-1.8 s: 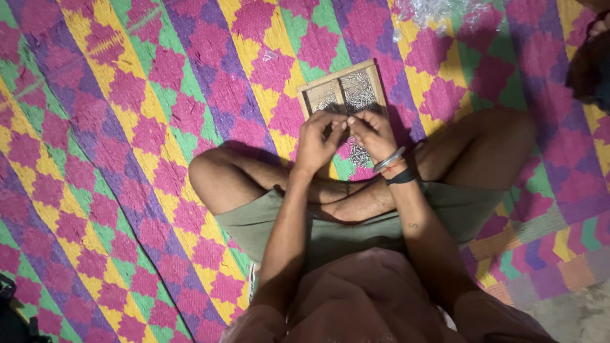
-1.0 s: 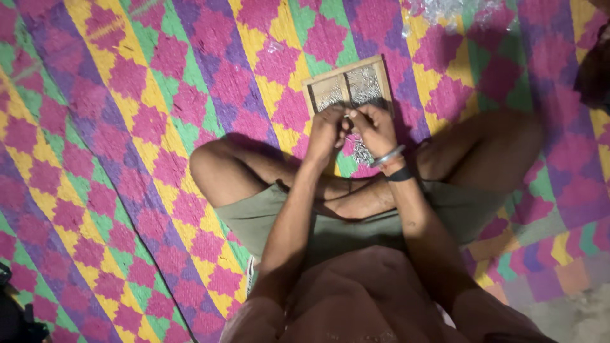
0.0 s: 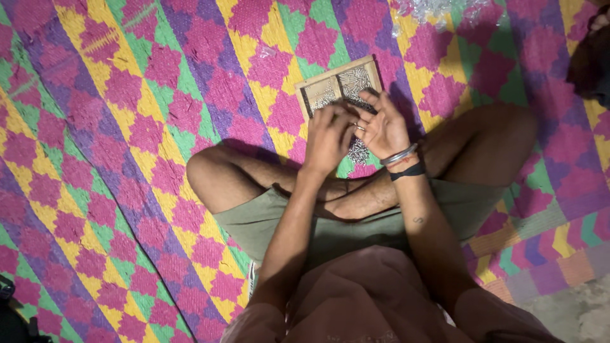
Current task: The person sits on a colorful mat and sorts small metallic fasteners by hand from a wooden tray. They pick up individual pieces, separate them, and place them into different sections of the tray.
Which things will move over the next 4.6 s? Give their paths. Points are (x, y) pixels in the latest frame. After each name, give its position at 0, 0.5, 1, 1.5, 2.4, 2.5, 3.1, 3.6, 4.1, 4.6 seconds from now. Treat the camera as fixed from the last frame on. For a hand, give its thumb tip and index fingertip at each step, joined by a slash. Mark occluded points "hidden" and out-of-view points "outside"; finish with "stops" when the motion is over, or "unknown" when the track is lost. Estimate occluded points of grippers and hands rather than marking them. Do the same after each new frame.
left hand: (353, 128)/(353, 118) (341, 119)/(338, 117) (329, 114)/(331, 115) (330, 108)/(343, 118) (329, 103)/(339, 122) (330, 101)/(341, 115) (357, 133)/(363, 120) (343, 120)/(343, 115) (339, 123)/(337, 121) (333, 117)/(343, 119)
right hand: (385, 93)/(362, 94) (349, 116)/(348, 122) (348, 119)/(347, 126) (347, 115)/(342, 121) (346, 119)/(345, 127) (354, 111)/(353, 119) (409, 87)/(371, 87) (350, 116)/(347, 117) (347, 118)/(348, 122) (343, 118)/(340, 123)

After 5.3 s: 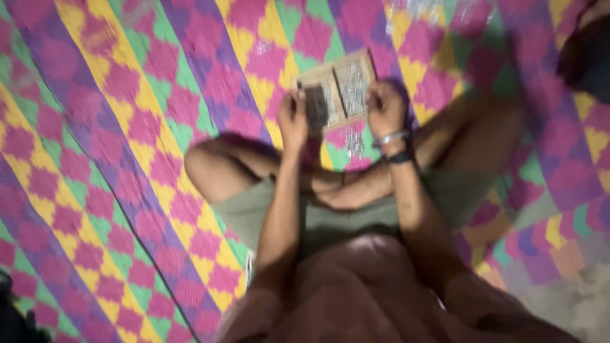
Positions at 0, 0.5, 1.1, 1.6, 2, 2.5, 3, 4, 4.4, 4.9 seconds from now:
bunch of small metal fasteners: (355, 143) (355, 143) (355, 143) (355, 143) (354, 141) (365, 142) (360, 143) (358, 114) stops
left hand: (300, 92)/(301, 94) (322, 145)/(324, 140) (328, 144)/(335, 126) (340, 146)/(343, 128) (350, 145)/(352, 130) (339, 132)/(346, 126) (348, 139)/(352, 123) (325, 100)/(332, 107) (325, 97)/(336, 107) (344, 109)/(344, 93)
right hand: (370, 96)/(369, 90) (361, 140)/(354, 126) (358, 143)/(343, 125) (365, 155)/(363, 127) (356, 141)/(353, 133) (362, 121)/(357, 130) (359, 118)/(349, 127) (340, 107)/(340, 110) (339, 105)/(339, 109) (371, 94)/(358, 99)

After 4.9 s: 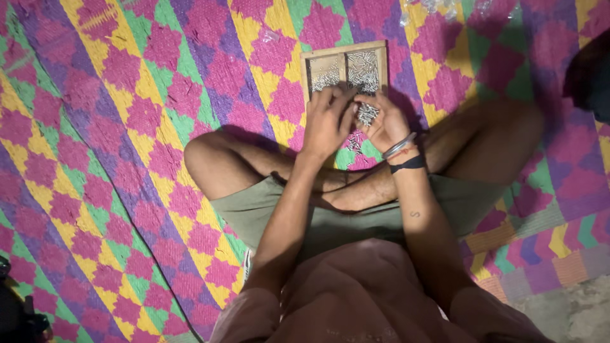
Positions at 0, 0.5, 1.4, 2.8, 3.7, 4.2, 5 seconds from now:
bunch of small metal fasteners: (367, 113) (361, 118) (358, 133) hidden (366, 128) (374, 124) (359, 136)
left hand: (352, 108)/(353, 90) (349, 119)/(347, 110) (339, 118)/(336, 113) (334, 97)/(338, 114) (323, 105)/(322, 94) (326, 94)/(322, 93) (341, 117)/(343, 111)
right hand: (381, 91)/(367, 97) (366, 99)/(357, 98) (349, 115)/(347, 117) (339, 111)/(339, 117) (358, 104)/(359, 109) (366, 101)/(366, 105) (348, 114)/(345, 116)

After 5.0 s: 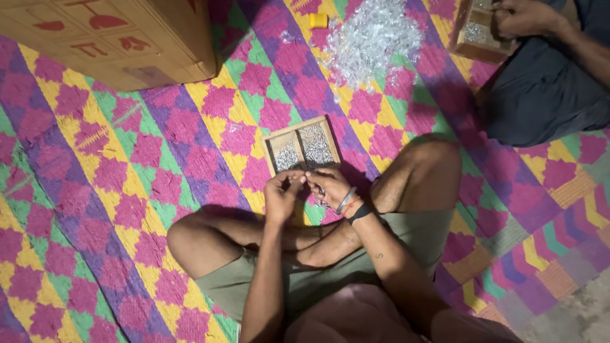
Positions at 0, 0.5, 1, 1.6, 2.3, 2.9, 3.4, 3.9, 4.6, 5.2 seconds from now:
bunch of small metal fasteners: (320, 191) hidden hidden hidden hidden (324, 174) (319, 180) (317, 185) stops
left hand: (302, 179)/(303, 174) (294, 174)/(295, 178) (292, 169)/(299, 165) (291, 168)/(298, 175) (294, 164)/(302, 172) (304, 172)/(304, 160) (304, 180)/(303, 170) (305, 175)/(304, 170) (302, 172)/(302, 169) (301, 176)/(297, 173)
right hand: (309, 176)/(308, 178) (302, 176)/(301, 177) (297, 175)/(296, 177) (302, 175)/(300, 174) (305, 172)/(303, 174) (329, 156)/(319, 161) (320, 165)/(314, 165) (312, 169)/(303, 170) (314, 169)/(310, 172) (308, 172)/(308, 173)

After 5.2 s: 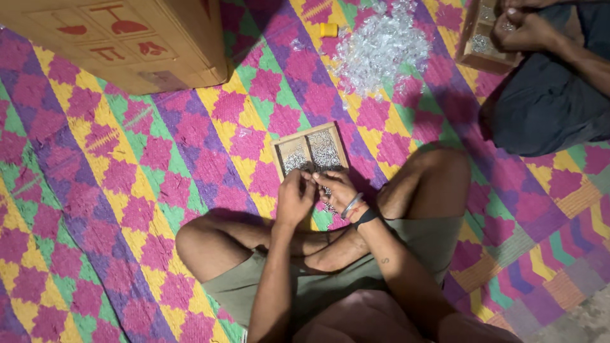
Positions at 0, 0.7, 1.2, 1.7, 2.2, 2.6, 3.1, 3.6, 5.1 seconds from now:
bunch of small metal fasteners: (326, 191) (330, 180) (325, 188) (324, 189) (329, 178) (325, 175) (326, 172) (326, 171) (327, 177)
left hand: (311, 181)/(307, 178) (306, 174)/(301, 175) (303, 174)/(303, 172) (295, 172)/(297, 171) (302, 173)/(300, 173) (297, 168)/(299, 164) (301, 164)/(310, 166) (300, 159)/(311, 171) (314, 177)/(314, 165)
right hand: (317, 177)/(317, 178) (315, 176)/(315, 180) (316, 174)/(316, 178) (316, 174)/(315, 178) (313, 174)/(314, 178) (310, 173)/(309, 178) (312, 169)/(310, 174) (313, 169)/(311, 174) (333, 160)/(321, 161)

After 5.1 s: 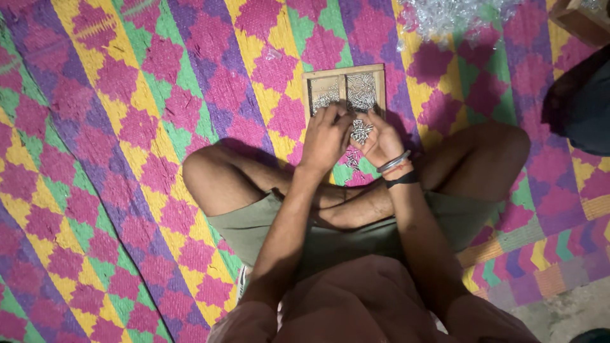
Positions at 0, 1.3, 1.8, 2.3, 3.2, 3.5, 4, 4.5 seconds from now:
left hand: (349, 129)/(353, 115) (346, 125)/(344, 119) (336, 113)/(338, 111) (334, 112)/(337, 108) (350, 125)/(351, 115) (348, 125)/(350, 116) (342, 123)/(338, 122) (339, 118)/(345, 115)
right hand: (372, 111)/(357, 110) (354, 122)/(353, 124) (351, 120)/(349, 122) (362, 113)/(361, 115) (364, 114)/(358, 115) (356, 120)/(352, 120) stops

